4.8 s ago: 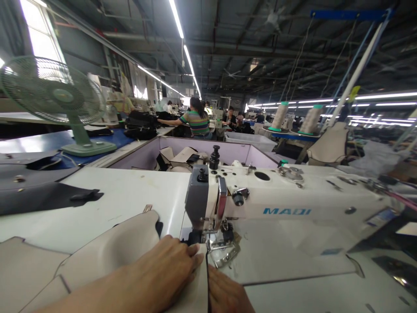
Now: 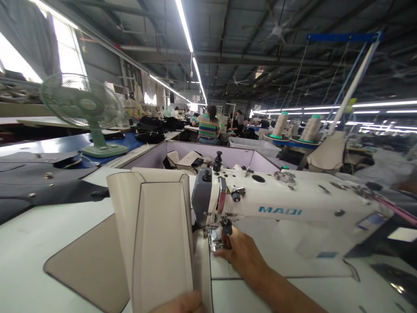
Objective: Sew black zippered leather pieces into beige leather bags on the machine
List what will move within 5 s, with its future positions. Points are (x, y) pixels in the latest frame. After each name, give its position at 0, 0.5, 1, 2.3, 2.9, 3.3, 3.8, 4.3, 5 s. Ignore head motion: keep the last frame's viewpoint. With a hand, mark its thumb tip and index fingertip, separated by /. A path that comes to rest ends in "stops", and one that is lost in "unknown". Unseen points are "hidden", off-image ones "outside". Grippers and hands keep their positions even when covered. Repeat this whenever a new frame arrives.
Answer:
beige leather bag piece: hidden (162, 235) (165, 220) (142, 215) (143, 211) (138, 212) (150, 210) (154, 203) (154, 204)
right hand: (219, 254)/(223, 245) (222, 270)/(207, 254) (216, 265)/(209, 264) (216, 268)/(206, 262) (207, 264)/(204, 249) (210, 254)/(209, 255) (212, 263)/(203, 250) (207, 259)/(204, 243) (206, 258)/(206, 241)

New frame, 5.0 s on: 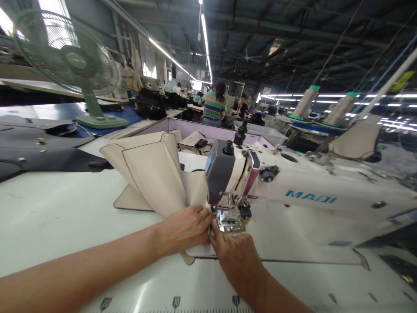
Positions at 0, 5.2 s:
beige leather bag piece: (158, 178) (111, 151)
left hand: (203, 230)/(200, 229) (159, 175)/(151, 153)
right hand: (214, 236)/(213, 220) (400, 258)/(397, 237)

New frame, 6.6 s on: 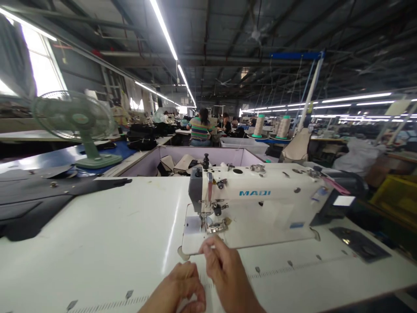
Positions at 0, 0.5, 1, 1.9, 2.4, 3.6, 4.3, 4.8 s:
pink thread snips: (336, 185) (336, 185) (336, 185) (336, 185) (336, 185) (324, 177) (230, 262) (238, 258)
left hand: (205, 291)/(201, 300) (196, 221)/(194, 227) (212, 236)/(203, 243) (196, 213)/(196, 222) (205, 215)/(207, 222) (207, 245)/(213, 249) (204, 242)/(210, 246) (205, 238)/(208, 243)

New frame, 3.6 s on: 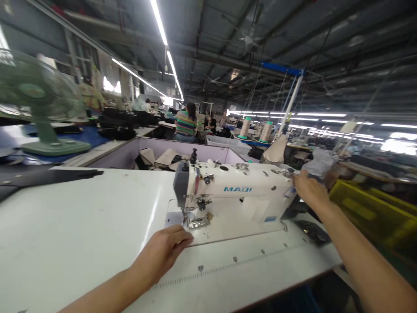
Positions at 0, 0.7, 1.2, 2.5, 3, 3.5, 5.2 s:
pink thread snips: (294, 178) (210, 254) (218, 249) hidden hidden hidden hidden
left hand: (189, 239)/(194, 243) (186, 236)/(192, 240) (187, 233)/(190, 238) (179, 214)/(181, 217) (180, 216)/(182, 217) (179, 218)/(181, 216) (180, 216)/(184, 220)
right hand: (293, 173)/(300, 178) (209, 249)/(213, 260) (214, 243)/(218, 251) unknown

